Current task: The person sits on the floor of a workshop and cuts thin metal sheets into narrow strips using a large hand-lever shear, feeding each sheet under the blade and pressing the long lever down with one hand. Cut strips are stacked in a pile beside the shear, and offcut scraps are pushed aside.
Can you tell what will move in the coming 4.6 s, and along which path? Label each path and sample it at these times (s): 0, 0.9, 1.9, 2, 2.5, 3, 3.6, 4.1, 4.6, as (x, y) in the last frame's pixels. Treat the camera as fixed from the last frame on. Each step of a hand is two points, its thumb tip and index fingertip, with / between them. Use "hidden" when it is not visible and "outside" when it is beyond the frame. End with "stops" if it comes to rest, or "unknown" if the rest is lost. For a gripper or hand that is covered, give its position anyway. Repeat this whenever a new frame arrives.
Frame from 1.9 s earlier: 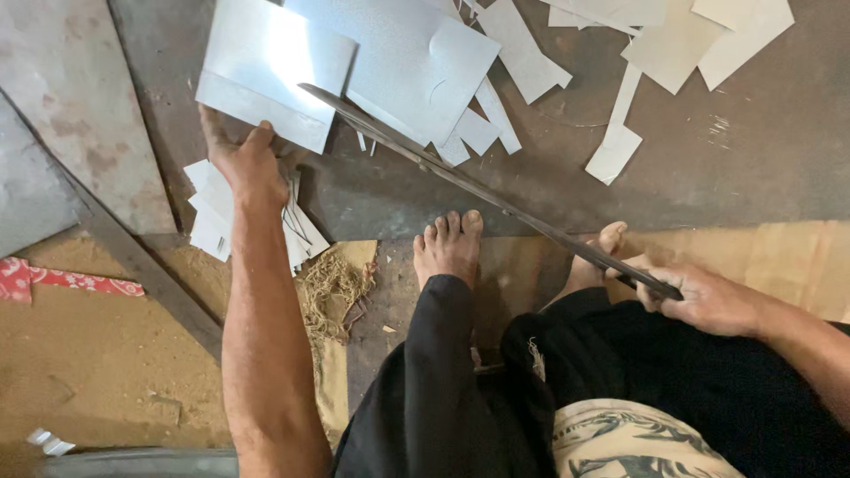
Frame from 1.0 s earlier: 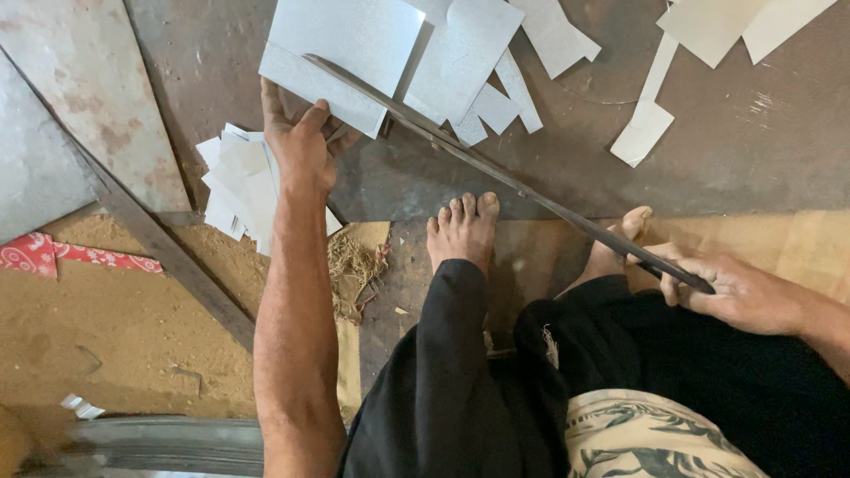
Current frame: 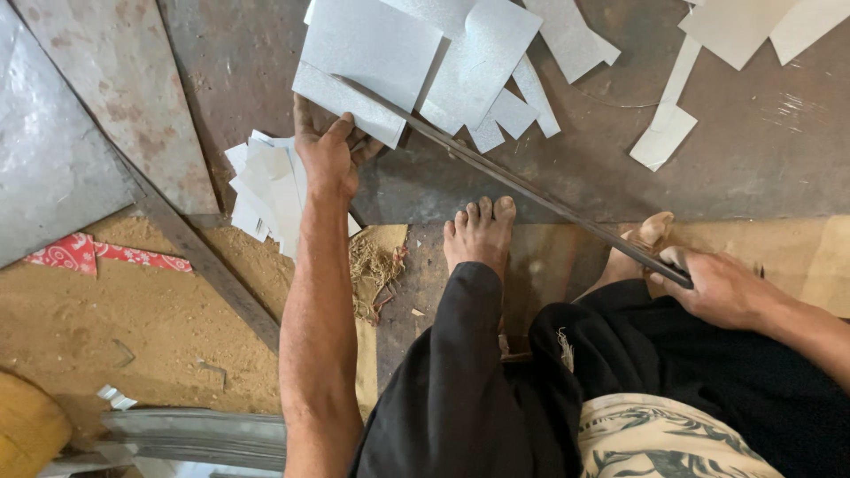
large long-handled metal shears: (509, 179) (514, 182) (520, 190) (522, 191) (522, 193) (521, 190) (509, 191) (352, 111) (352, 111)
small square metal sheet: (371, 60) (399, 71) (414, 71) (414, 71) (414, 71) (414, 71) (414, 71) (406, 75) (476, 38)
narrow metal template strip: (348, 106) (374, 124) (321, 147) (333, 147) (368, 161) (369, 162) (332, 185) (236, 202) (256, 192)
left hand: (348, 118)/(297, 91) (371, 139)/(320, 115) (326, 163)/(334, 152) (337, 160)/(346, 147) (372, 171)/(383, 161) (374, 170)/(385, 159) (336, 193)/(334, 182) (257, 218)/(244, 201) (248, 209)/(239, 200)
right hand: (658, 277)/(673, 280) (657, 284)/(663, 277) (674, 309)/(668, 265) (677, 314)/(665, 264) (673, 320)/(663, 262) (655, 298)/(659, 266) (668, 293)/(671, 251) (443, 130)/(454, 45) (513, 42)/(514, 25)

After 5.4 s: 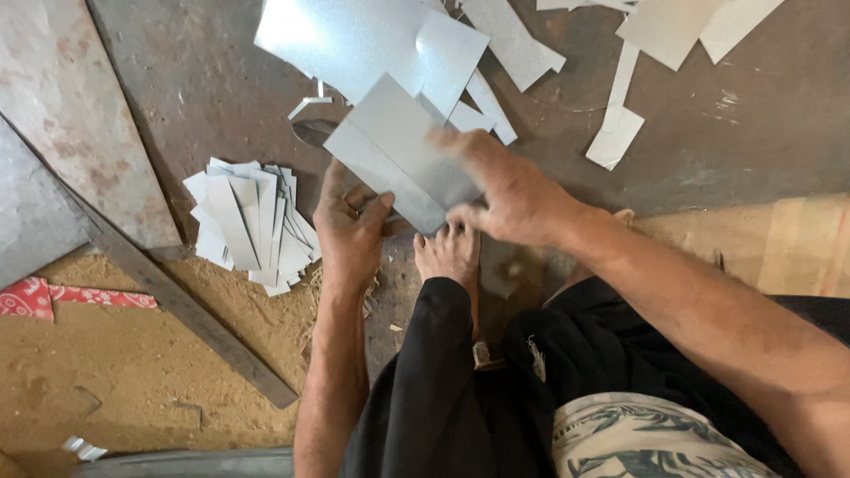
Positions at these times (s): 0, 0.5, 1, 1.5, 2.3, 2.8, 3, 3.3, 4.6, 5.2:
large long-handled metal shears: (313, 131) (313, 131) (313, 131) (487, 192) (486, 191) (477, 188) (474, 187) (474, 188) (488, 197) (487, 197)
small square metal sheet: (401, 141) (399, 142) (389, 139) (197, 81) (323, 83) (325, 90) (327, 92) (326, 93) (363, 105) (363, 105)
narrow metal template strip: (382, 178) (383, 178) (370, 172) (188, 123) (304, 123) (307, 128) (309, 130) (309, 131) (307, 166) (328, 173)
left hand: (384, 195)/(346, 145) (392, 203)/(323, 159) (382, 204)/(314, 156) (212, 141)/(124, 129) (315, 142)/(249, 116) (320, 147)/(256, 121) (321, 149)/(258, 126) (322, 150)/(259, 125) (292, 191)/(288, 165) (310, 195)/(307, 170)
right hand: (457, 213)/(436, 154) (445, 221)/(422, 195) (478, 219)/(464, 167) (655, 295)/(658, 286) (660, 304)/(644, 291) (623, 279)/(634, 269) (633, 267)/(641, 271) (624, 262)/(630, 268) (654, 296)/(636, 258) (654, 298)/(634, 259)

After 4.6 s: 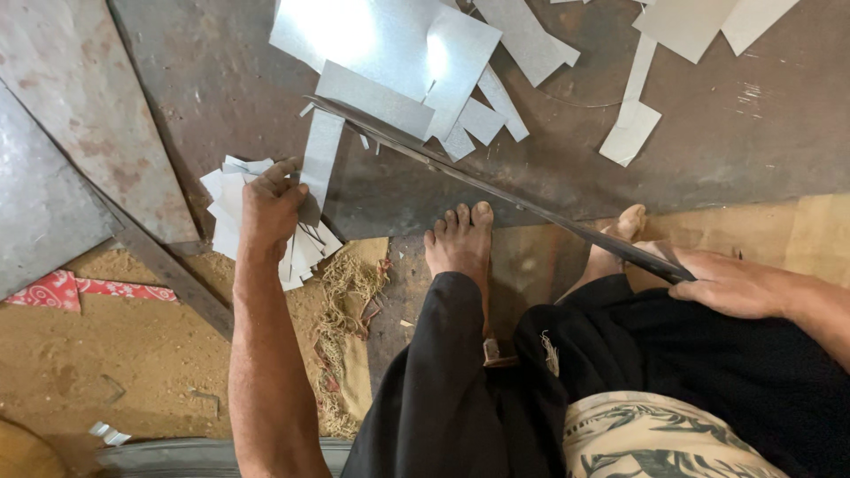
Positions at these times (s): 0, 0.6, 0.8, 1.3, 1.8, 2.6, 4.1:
large long-handled metal shears: (499, 193) (499, 193) (496, 190) (478, 191) (410, 176) (410, 176) (490, 194)
small square metal sheet: (376, 100) (376, 100) (376, 100) (376, 100) (374, 105) (428, 131) (255, 114)
narrow metal template strip: (320, 162) (341, 170) (341, 170) (295, 198) (245, 223) (419, 161) (248, 134)
left hand: (305, 187)/(301, 162) (323, 191)/(319, 166) (327, 188)/(326, 162) (286, 220)/(283, 196) (244, 238)/(249, 236) (415, 173)/(376, 124) (263, 155)/(195, 138)
right hand: (669, 294)/(651, 255) (669, 296)/(649, 256) (651, 284)/(649, 265) (625, 276)/(642, 244) (407, 142)/(406, 99) (466, 174)/(457, 136) (693, 302)/(674, 298)

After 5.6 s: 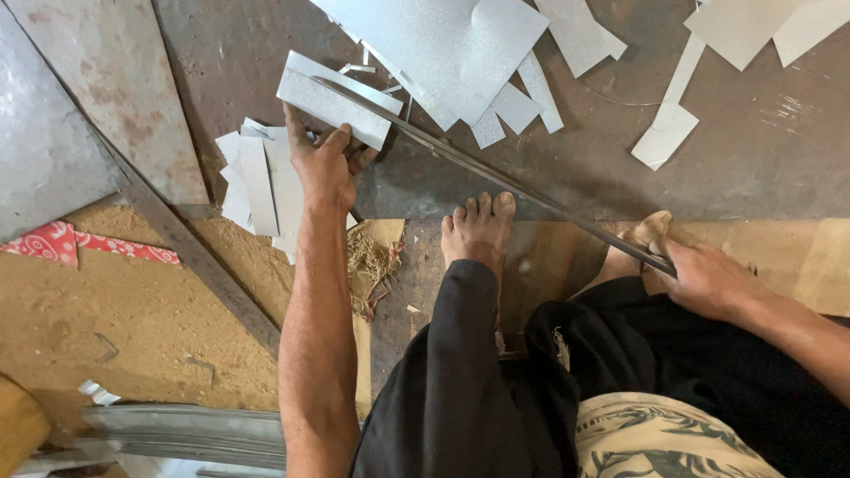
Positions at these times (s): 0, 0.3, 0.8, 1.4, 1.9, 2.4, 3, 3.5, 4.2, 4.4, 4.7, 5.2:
large long-handled metal shears: (494, 175) (505, 181) (504, 178) (525, 187) (525, 187) (526, 188) (536, 183) (648, 187) stops
small square metal sheet: (345, 88) (383, 98) (417, 82) stops
large dented rectangular metal sheet: (438, 42) (438, 42) (438, 42) (438, 42) (438, 42) (438, 42) (438, 42) outside hidden (750, 109) (589, 89) (489, 130)
narrow metal template strip: (332, 109) (363, 122) (356, 131) (367, 157) (370, 160) (382, 165) (377, 163) (283, 180) (425, 165) (470, 198) (437, 167) (434, 180)
narrow cut metal strip: hidden hidden hidden hidden hidden hidden hidden (314, 196) (288, 186) stops
left hand: (342, 130)/(283, 106) (371, 141)/(315, 109) (363, 156)/(332, 121) (348, 176)/(351, 149) (353, 180)/(354, 151) (361, 183)/(360, 156) (356, 182)/(359, 153) (285, 184)/(290, 174) (412, 172)/(406, 176) (447, 160)/(437, 173) (416, 178)/(408, 161) (427, 186)/(377, 164)
right hand: (658, 249)/(654, 246) (657, 281)/(662, 274) (651, 268)/(668, 275) (696, 306)/(677, 259) (708, 315)/(697, 260) (706, 316)/(685, 259) (637, 264)/(654, 250) (528, 62)/(544, 8) (629, 55)/(596, 54) (638, 122)/(609, 120) (554, 180)/(571, 77) (498, 216)/(480, 166)

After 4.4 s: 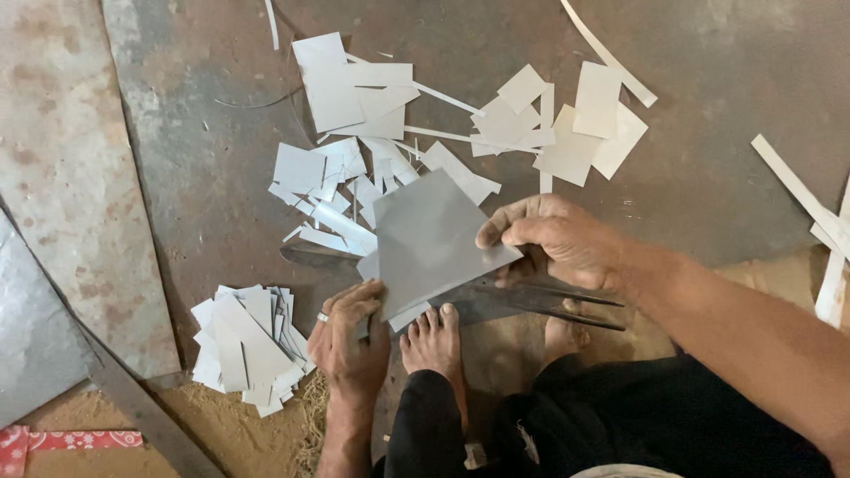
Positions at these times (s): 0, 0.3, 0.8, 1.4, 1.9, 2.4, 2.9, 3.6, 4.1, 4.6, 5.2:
large long-handled metal shears: (485, 292) (485, 292) (485, 292) (485, 292) (485, 292) (485, 292) (432, 286) (391, 286) (405, 283) (424, 286) (422, 290)
large dented rectangular metal sheet: (438, 239) (417, 235) (404, 264) (412, 266) (415, 264) (416, 264) (205, 257) (259, 246) (266, 243) (274, 244) (269, 256)
narrow metal template strip: (405, 316) (372, 297) (384, 311) (385, 309) (384, 308) (383, 312) (224, 304) (290, 287) (293, 285) (300, 288) (297, 296)
left hand: (382, 291)/(374, 302) (362, 310)/(354, 298) (379, 318)/(334, 307) (358, 326)/(332, 317) (348, 324)/(340, 318) (390, 311)/(393, 299) (226, 302)/(239, 285) (289, 286)/(302, 276) (293, 285)/(307, 273) (299, 287)/(310, 282) (295, 294)/(307, 289)
right hand: (504, 239)/(485, 241) (452, 288)/(442, 222) (446, 331)/(420, 291) (429, 320)/(415, 290) (428, 324)/(413, 297) (435, 326)/(431, 298) (540, 318)/(538, 308) (523, 344)/(494, 311) (511, 336)/(508, 307) (529, 342)/(541, 336) (524, 348)/(515, 313)

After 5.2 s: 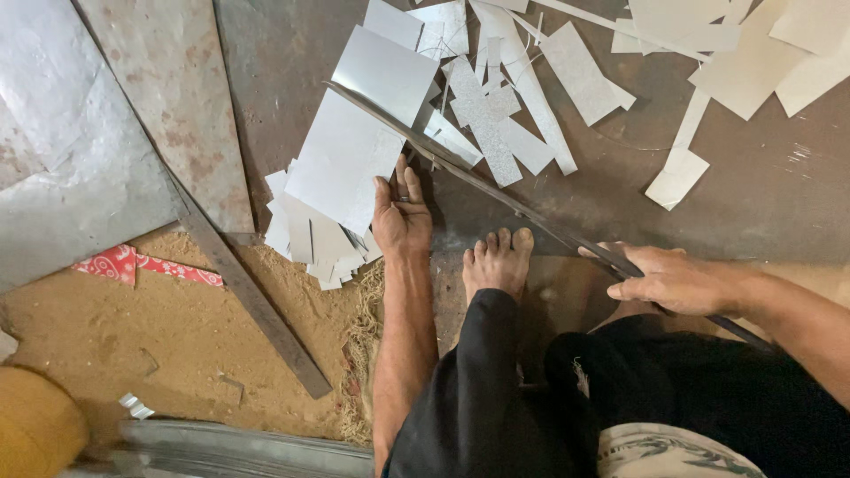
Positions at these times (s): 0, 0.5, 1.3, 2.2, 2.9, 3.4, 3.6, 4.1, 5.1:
large long-handled metal shears: (518, 208) (519, 210) (497, 193) (591, 225) (515, 200) (513, 198) (513, 198) (513, 196) (513, 204)
large dented rectangular metal sheet: (359, 135) (361, 134) (334, 155) (501, 144) (245, 50) (362, 62) (363, 69) (373, 76) (395, 95)
narrow metal template strip: (373, 183) (373, 184) (368, 187) (461, 180) (235, 99) (341, 113) (342, 119) (350, 121) (371, 142)
left hand: (372, 181)/(384, 177) (374, 182)/(387, 178) (369, 179)/(385, 170) (465, 206)/(413, 156) (260, 123)/(187, 102) (348, 134)/(299, 99) (350, 141)/(300, 108) (358, 142)/(309, 112) (378, 164)/(334, 136)
right hand: (609, 292)/(605, 251) (603, 285)/(598, 241) (576, 262)/(598, 272) (503, 226)/(503, 215) (621, 284)/(611, 274) (624, 285)/(616, 255) (631, 287)/(621, 271) (614, 281)/(620, 243) (603, 266)/(617, 251)

